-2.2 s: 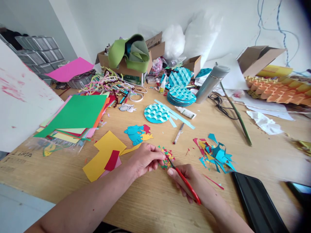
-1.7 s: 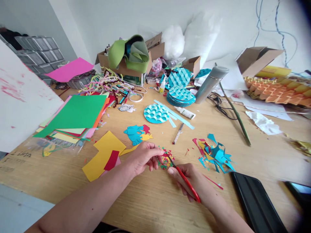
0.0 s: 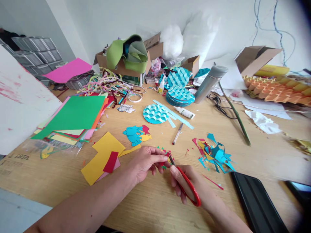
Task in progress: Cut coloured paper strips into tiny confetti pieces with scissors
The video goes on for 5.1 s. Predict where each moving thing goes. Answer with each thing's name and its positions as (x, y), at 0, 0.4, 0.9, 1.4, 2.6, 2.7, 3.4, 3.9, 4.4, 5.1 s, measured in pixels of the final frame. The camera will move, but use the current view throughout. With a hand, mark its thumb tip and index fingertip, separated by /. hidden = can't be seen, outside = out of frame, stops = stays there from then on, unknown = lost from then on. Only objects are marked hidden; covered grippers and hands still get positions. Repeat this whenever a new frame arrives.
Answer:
left hand: (170, 158)/(168, 158) (169, 158)/(168, 159) (169, 158)/(166, 160) (169, 158)/(166, 160) (170, 159)/(166, 160) (170, 160)/(165, 161) (167, 154)/(162, 154) (168, 156)/(164, 156) stops

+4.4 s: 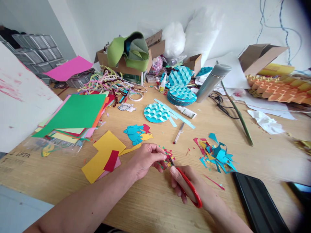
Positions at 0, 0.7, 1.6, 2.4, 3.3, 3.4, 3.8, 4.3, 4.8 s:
right hand: (166, 169)/(173, 188) (165, 169)/(174, 187) (165, 170)/(173, 187) (164, 170)/(175, 187) (170, 162)/(173, 182) (170, 162)/(173, 182) (169, 164)/(172, 183) stops

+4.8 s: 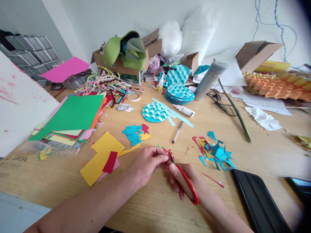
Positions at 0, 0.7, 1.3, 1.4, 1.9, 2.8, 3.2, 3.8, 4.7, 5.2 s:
left hand: (171, 157)/(166, 157) (171, 157)/(166, 157) (171, 158)/(167, 157) (171, 157)/(167, 157) (171, 157)/(167, 157) (170, 155)/(167, 155) (169, 154)/(167, 153) (168, 155)/(170, 143) (169, 158)/(174, 143) (169, 158)/(173, 143)

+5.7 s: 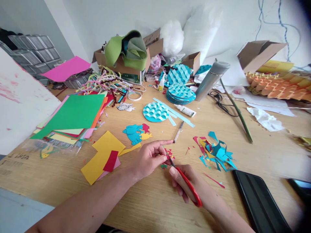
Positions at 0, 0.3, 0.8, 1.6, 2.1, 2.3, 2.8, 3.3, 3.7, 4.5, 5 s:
left hand: (170, 158)/(174, 143) (170, 157)/(172, 141) (168, 151)/(167, 151) (168, 154)/(166, 157) (168, 151)/(165, 151) (170, 154)/(168, 154) (171, 157)/(171, 160) stops
right hand: (165, 169)/(175, 186) (164, 170)/(175, 186) (165, 168)/(176, 184) (164, 168)/(175, 184) (171, 163)/(173, 184) (170, 164)/(173, 184) (170, 163)/(172, 182) (169, 164)/(172, 183) (167, 164)/(172, 182) (164, 166)/(173, 181) (164, 166)/(173, 181)

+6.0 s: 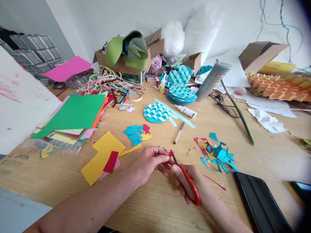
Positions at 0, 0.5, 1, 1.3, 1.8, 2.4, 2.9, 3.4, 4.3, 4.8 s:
red-handled scissors: (186, 177) (187, 176) (193, 171) (194, 170) (190, 175) (186, 181) (186, 180) stops
small red paper piece: (170, 155) (168, 155) (173, 166) (174, 164) (168, 155) stops
left hand: (173, 157)/(170, 158) (171, 155)/(167, 158) (177, 167)/(172, 169) (179, 166)/(173, 168) (171, 154)/(167, 157) (171, 156)/(168, 159) stops
right hand: (167, 164)/(175, 183) (172, 161)/(174, 181) (172, 162)/(177, 173) (174, 161)/(178, 172) (177, 158)/(175, 178) (171, 167)/(173, 188) (170, 166)/(172, 187) (169, 166)/(172, 187) (167, 168)/(174, 187) (167, 166)/(175, 186)

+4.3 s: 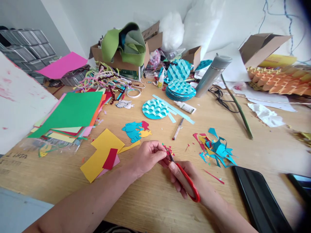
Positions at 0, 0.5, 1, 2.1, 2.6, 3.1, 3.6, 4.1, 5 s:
red-handled scissors: (184, 175) (184, 173) (192, 164) (187, 170) (184, 176) (182, 176) stops
left hand: (169, 153)/(167, 156) (169, 153)/(168, 155) (174, 156)/(171, 160) (172, 150)/(168, 154) (172, 150)/(170, 154) (172, 151)/(169, 155) stops
right hand: (166, 164)/(173, 182) (166, 162)/(173, 181) (172, 157)/(173, 165) (174, 155)/(171, 172) (170, 161)/(170, 179) (168, 161)/(168, 179) (166, 162)/(169, 180) stops

